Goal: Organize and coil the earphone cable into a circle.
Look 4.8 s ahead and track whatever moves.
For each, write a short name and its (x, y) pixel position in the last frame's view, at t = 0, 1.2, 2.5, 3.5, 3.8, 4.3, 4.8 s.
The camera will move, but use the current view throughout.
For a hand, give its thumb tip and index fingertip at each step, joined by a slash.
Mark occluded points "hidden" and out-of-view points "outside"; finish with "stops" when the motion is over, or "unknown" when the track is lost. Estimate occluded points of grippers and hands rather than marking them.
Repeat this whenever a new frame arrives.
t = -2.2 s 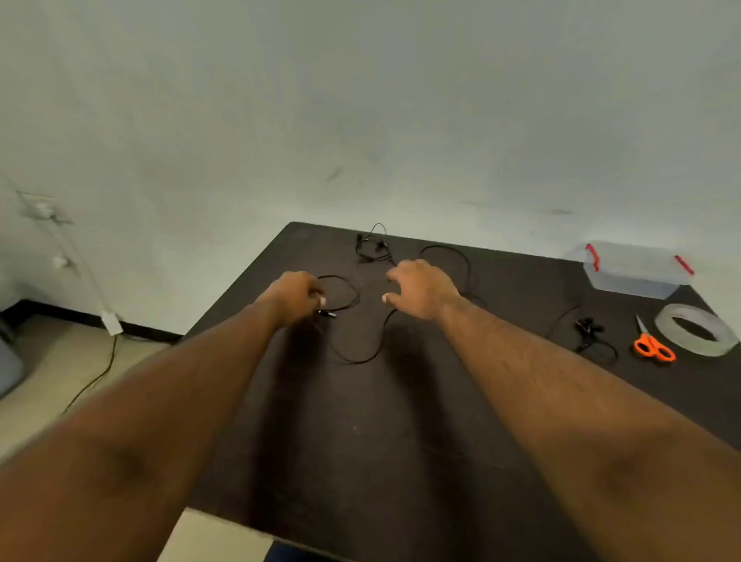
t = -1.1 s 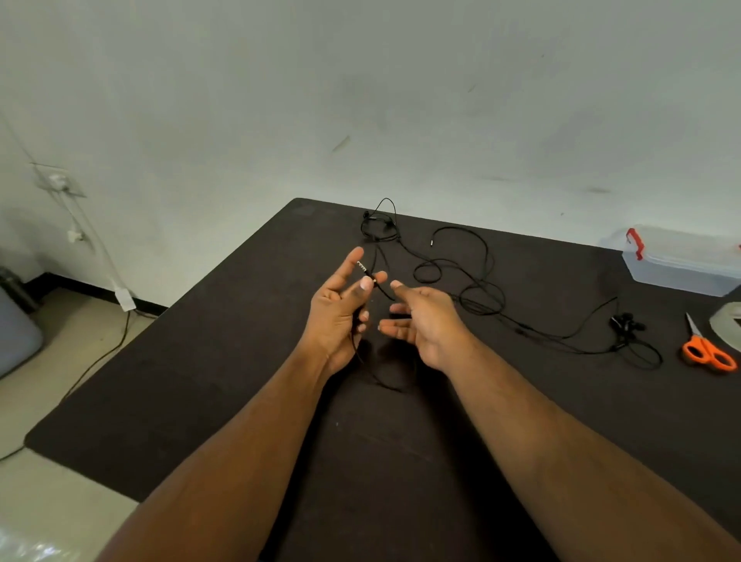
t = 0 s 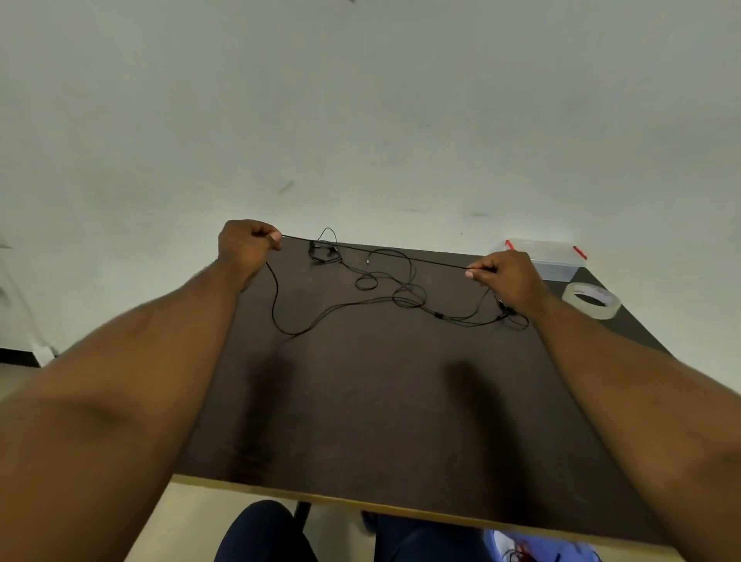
black wired earphones: (382, 300) (413, 305) (410, 336) (416, 267) (408, 310) (425, 229) (416, 235)
left hand: (277, 234)/(280, 239) (391, 268)/(390, 268) (396, 223)/(398, 229) (368, 230)/(363, 238) (406, 234)/(400, 241) (373, 238)/(367, 248) (346, 237)/(343, 243)
right hand: (468, 274)/(468, 273) (396, 271)/(394, 273) (400, 242)/(400, 228) (464, 250)/(482, 214) (406, 244)/(403, 238) (466, 229)/(464, 226) (478, 238)/(474, 238)

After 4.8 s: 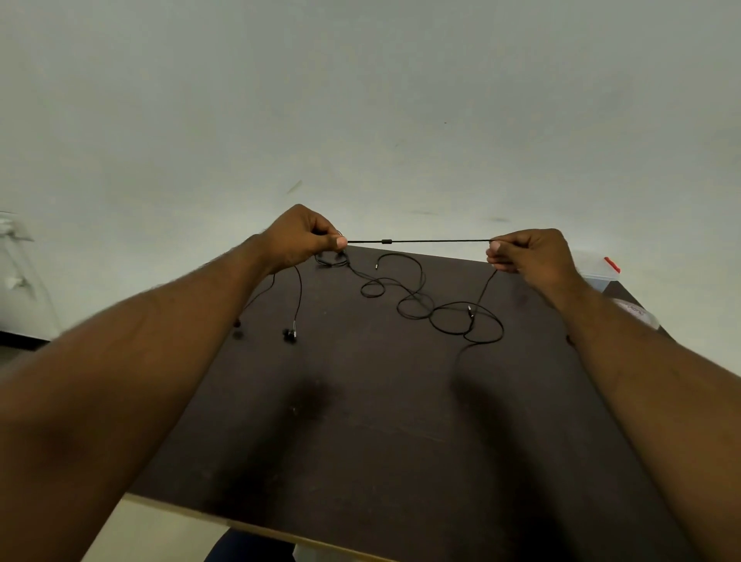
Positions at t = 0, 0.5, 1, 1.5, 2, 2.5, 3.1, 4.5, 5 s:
black wired earphones: (423, 241) (409, 274) (419, 234) (435, 243) (453, 307) (455, 322) (409, 255) (355, 257) (308, 322)
left hand: (345, 242)/(343, 248) (410, 238)/(403, 244) (341, 238)/(334, 251) (299, 246)/(295, 256) (313, 280)/(303, 298) (426, 262)/(427, 252) (337, 245)/(337, 251) (335, 249)/(342, 257) (308, 262)/(327, 247)
right hand: (494, 246)/(489, 246) (398, 251)/(401, 236) (473, 228)/(466, 238) (470, 240)/(468, 248) (461, 266)/(461, 269) (426, 263)/(426, 269) (471, 267)/(472, 264) (468, 274)/(467, 271) (454, 268)/(452, 266)

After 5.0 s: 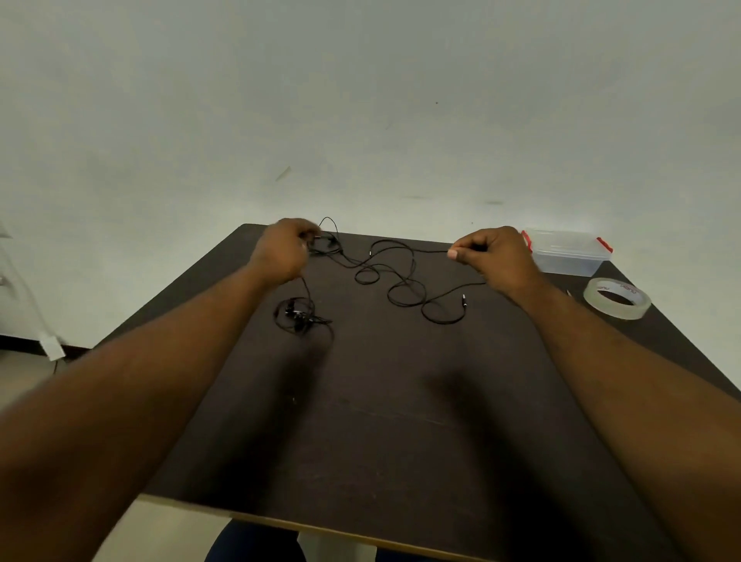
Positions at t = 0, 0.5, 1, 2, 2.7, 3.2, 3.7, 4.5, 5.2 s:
black wired earphones: (303, 311) (417, 253) (297, 312) (349, 309) (333, 287) (357, 290) (417, 284) (416, 313) (421, 307)
left hand: (302, 249)/(320, 234) (406, 247)/(410, 251) (275, 226)/(279, 228) (387, 251)/(395, 256) (352, 187)/(359, 193) (354, 213)/(370, 219) (399, 294)/(403, 300) (418, 267)/(421, 270) (404, 318)/(405, 319)
right hand: (450, 251)/(449, 250) (421, 252)/(419, 248) (475, 266)/(475, 264) (412, 268)/(413, 268) (408, 301)/(399, 310) (393, 306)/(385, 315) (424, 258)/(419, 236) (413, 302)/(390, 294) (422, 288)/(414, 286)

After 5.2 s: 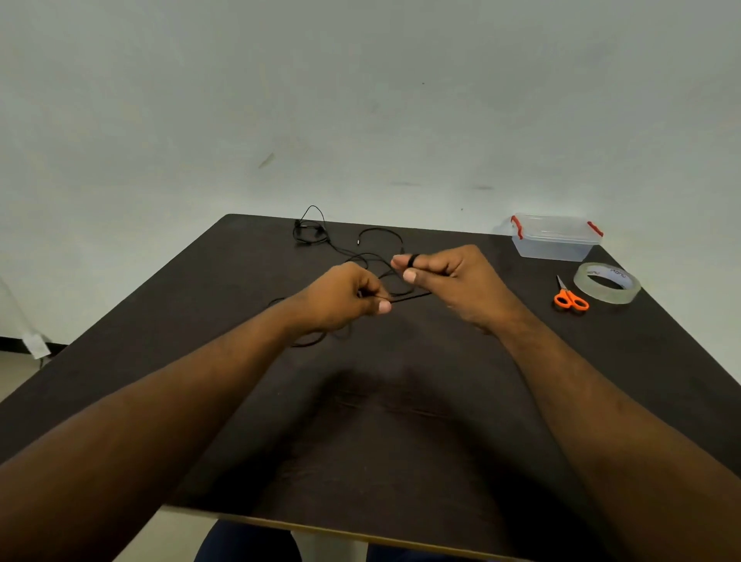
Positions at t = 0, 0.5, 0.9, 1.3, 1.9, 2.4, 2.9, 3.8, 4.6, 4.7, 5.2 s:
black wired earphones: (408, 297) (405, 314) (403, 298) (420, 250) (394, 339) (422, 251) (385, 342) (403, 269) (381, 321) (376, 326) (396, 273)
left hand: (391, 308)/(392, 309) (392, 274)/(396, 278) (393, 264)/(410, 265) (394, 291)/(394, 302) (409, 273)/(404, 278) (391, 296)/(398, 298) (386, 286)/(387, 279) (382, 300)/(388, 296) (378, 274)/(377, 271) (384, 270)/(381, 264) (384, 281)/(396, 297)
right hand: (408, 277)/(400, 275) (402, 302)/(385, 300) (404, 272)/(377, 274) (421, 234)/(406, 223) (389, 315)/(361, 315) (424, 235)/(407, 224) (377, 323)/(361, 325) (404, 264)/(391, 246) (376, 303)/(363, 312) (371, 305)/(356, 306) (409, 242)/(371, 233)

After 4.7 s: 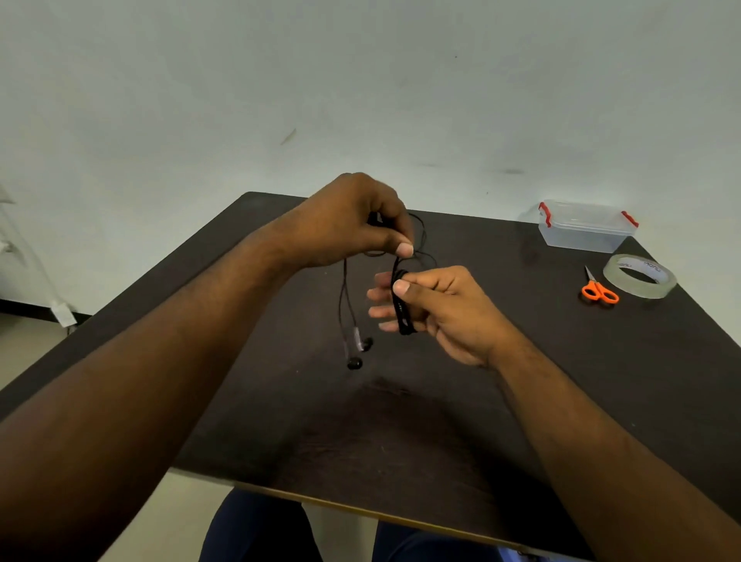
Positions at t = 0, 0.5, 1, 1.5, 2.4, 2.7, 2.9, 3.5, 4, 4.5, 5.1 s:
black wired earphones: (401, 307) (425, 253) (426, 246) (408, 317) (405, 311) (400, 313) (401, 313) (402, 299) (412, 291) (414, 295) (452, 308)
left hand: (412, 250)/(409, 244) (409, 262)/(423, 278) (394, 299)/(405, 302) (378, 293)/(385, 292) (399, 270)/(400, 257) (392, 271)/(406, 260) (394, 304)/(413, 268) (383, 280)/(395, 262) (395, 278)/(413, 274) (405, 288)/(414, 292) (447, 294)/(423, 313)
right hand: (396, 286)/(379, 286) (442, 221)/(403, 209) (422, 256)/(415, 266) (387, 311)/(398, 331) (413, 280)/(414, 298) (412, 278)/(411, 293) (412, 283)/(411, 299) (409, 280)/(393, 287) (425, 263)/(416, 264) (431, 294)/(425, 275) (463, 301)/(453, 291)

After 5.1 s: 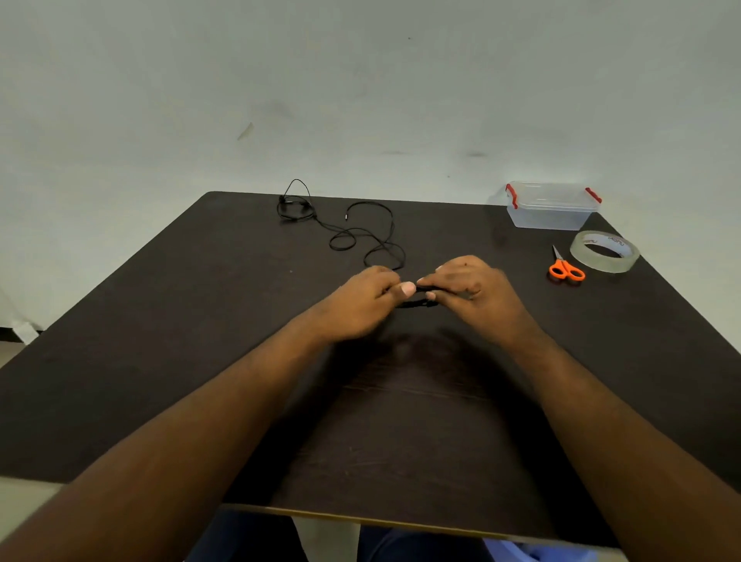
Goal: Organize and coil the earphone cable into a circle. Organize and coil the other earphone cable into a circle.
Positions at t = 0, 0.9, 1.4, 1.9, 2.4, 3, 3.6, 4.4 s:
black wired earphones: (417, 298) (477, 303) (483, 301) (460, 304) stops
black wired earphones: (344, 232) (344, 232) (344, 232) (344, 232) (342, 230) (332, 227) (357, 221) (285, 219)
left hand: (410, 284)/(389, 306) (467, 305)/(467, 293) (476, 308)/(473, 275) (381, 269)/(381, 260) (317, 236)/(317, 231) (313, 209)/(316, 202) (340, 226)/(350, 240) (288, 125)/(295, 131)
right hand: (427, 291)/(418, 280) (488, 312)/(476, 296) (483, 312)/(475, 285) (443, 273)/(438, 259) (372, 232)/(368, 232) (340, 207)/(345, 210) (371, 208)/(370, 212) (535, 147)/(528, 148)

